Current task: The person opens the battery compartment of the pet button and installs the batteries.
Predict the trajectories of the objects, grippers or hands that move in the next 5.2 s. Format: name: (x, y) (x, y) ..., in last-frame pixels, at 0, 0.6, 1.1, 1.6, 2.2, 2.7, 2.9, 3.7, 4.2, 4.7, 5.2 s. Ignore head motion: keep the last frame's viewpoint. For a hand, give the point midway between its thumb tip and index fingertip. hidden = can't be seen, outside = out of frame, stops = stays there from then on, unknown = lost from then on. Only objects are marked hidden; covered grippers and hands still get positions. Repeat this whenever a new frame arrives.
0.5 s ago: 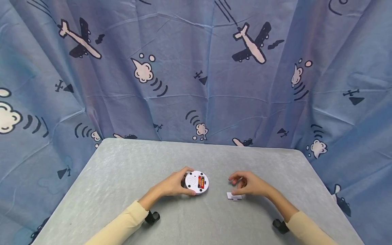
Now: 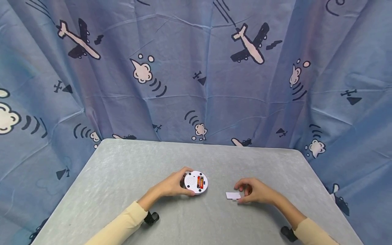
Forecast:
small white battery cover: (233, 195) (233, 195) (234, 195) (230, 193) (211, 182) (205, 181) (202, 182) (196, 184) stops
right hand: (243, 195) (242, 195) (242, 196) (238, 193) (220, 183) (214, 182) (211, 183) (206, 185) (206, 185) (206, 184) (206, 180)

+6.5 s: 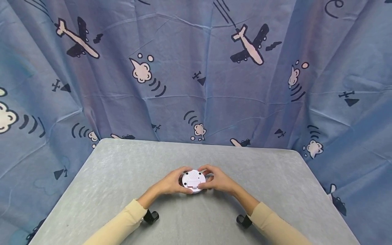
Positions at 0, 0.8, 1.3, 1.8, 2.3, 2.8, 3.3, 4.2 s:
round white and blue pet button: (194, 181) (194, 181) (194, 180) (195, 179) (200, 175) (199, 176) (197, 177) (199, 174)
small white battery cover: (194, 184) (194, 185) (194, 185) (195, 184) (200, 181) (201, 181) (201, 182) hidden

